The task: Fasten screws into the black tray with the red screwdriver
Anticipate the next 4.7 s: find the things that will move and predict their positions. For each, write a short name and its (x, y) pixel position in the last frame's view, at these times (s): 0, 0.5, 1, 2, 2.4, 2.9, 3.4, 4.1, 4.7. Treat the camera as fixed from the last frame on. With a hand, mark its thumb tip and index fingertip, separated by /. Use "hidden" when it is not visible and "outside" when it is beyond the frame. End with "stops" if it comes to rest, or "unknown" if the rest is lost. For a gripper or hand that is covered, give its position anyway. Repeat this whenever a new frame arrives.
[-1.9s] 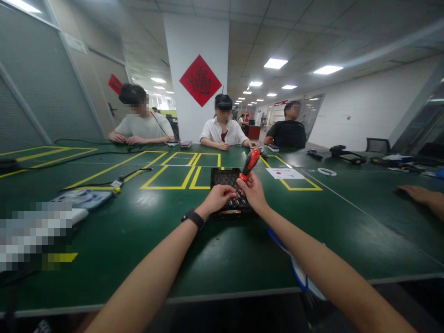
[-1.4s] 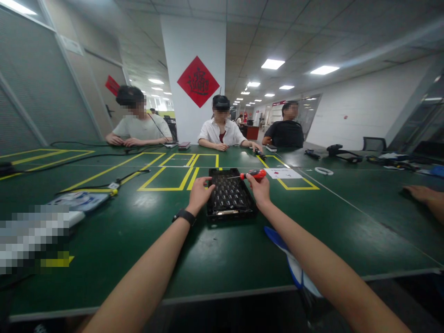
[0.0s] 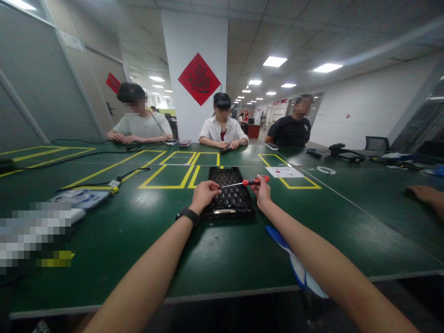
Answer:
red and black screwdriver: (246, 183) (248, 182) (248, 183) (248, 177) (251, 175) (260, 174) (253, 175) (255, 175) (250, 172)
left hand: (220, 192)/(219, 188) (220, 191)/(221, 188) (220, 190)/(222, 187) (217, 190)/(221, 186) (225, 193)/(229, 189) (233, 192)/(233, 193) (231, 184)/(234, 203) (235, 189)/(234, 208) (241, 199)/(239, 201)
right hand: (260, 177)/(257, 181) (262, 177)/(259, 182) (261, 176)/(258, 182) (243, 178)/(240, 174) (248, 175)/(245, 173) (260, 172)/(254, 173) (253, 174)/(248, 176) (255, 174)/(250, 175) (249, 177)/(244, 174)

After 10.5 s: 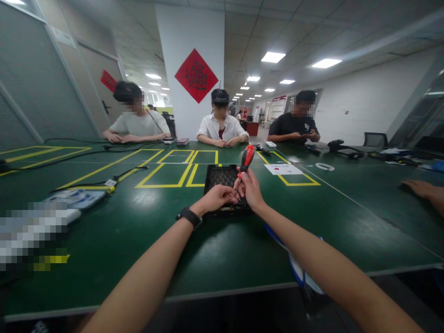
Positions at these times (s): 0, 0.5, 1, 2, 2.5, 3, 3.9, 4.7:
red and black screwdriver: (243, 168) (242, 169) (243, 168) (194, 175) (193, 178) (198, 180) (204, 179) (202, 181)
black tray: (226, 191) (226, 191) (226, 191) (226, 191) (226, 187) (314, 186) (328, 200) hidden
left hand: (236, 201)/(237, 201) (238, 200)/(234, 199) (238, 200)/(235, 198) (194, 185)/(194, 190) (192, 187)/(192, 186) (196, 188)/(194, 190) (202, 185)/(197, 192) (200, 189)/(197, 195)
right hand: (245, 174)/(239, 171) (243, 175)/(238, 171) (244, 175)/(238, 172) (245, 181)/(246, 185) (245, 176)/(245, 176) (334, 182)/(334, 184) (343, 192)/(345, 189) unknown

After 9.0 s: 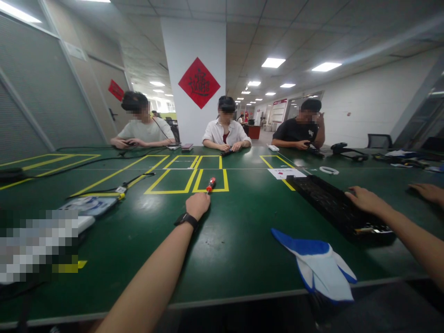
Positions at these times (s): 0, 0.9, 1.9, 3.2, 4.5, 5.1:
red and black screwdriver: (210, 188) (209, 182) (260, 183) (253, 192) stops
black tray: hidden (243, 204) (234, 202) stops
left hand: (209, 194)/(205, 201) (210, 189)/(207, 198) (218, 187)/(218, 189) (224, 201)/(227, 200) (232, 197)/(234, 197) (229, 196)/(231, 196)

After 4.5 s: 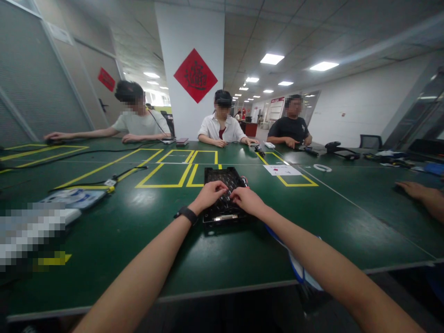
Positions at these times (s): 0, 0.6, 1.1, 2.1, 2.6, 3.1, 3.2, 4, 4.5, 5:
red and black screwdriver: (246, 184) (246, 184) (246, 184) (246, 184) (246, 184) (246, 184) (246, 184) (246, 184) (245, 177) (253, 175)
left hand: (226, 191)/(228, 191) (223, 190)/(225, 190) (212, 184)/(212, 180) (206, 188)/(203, 180) (206, 187)/(203, 180) (206, 186)/(203, 180) (206, 186)/(203, 179) (206, 186)/(204, 179) (206, 189)/(211, 180) unknown
right hand: (235, 200)/(231, 198) (233, 201)/(232, 202) (234, 202)/(230, 201) (215, 212)/(213, 216) (213, 213)/(212, 215) (214, 214)/(212, 215) (214, 214)/(211, 213) (214, 214)/(213, 213) (244, 182)/(246, 186) (251, 179)/(249, 186)

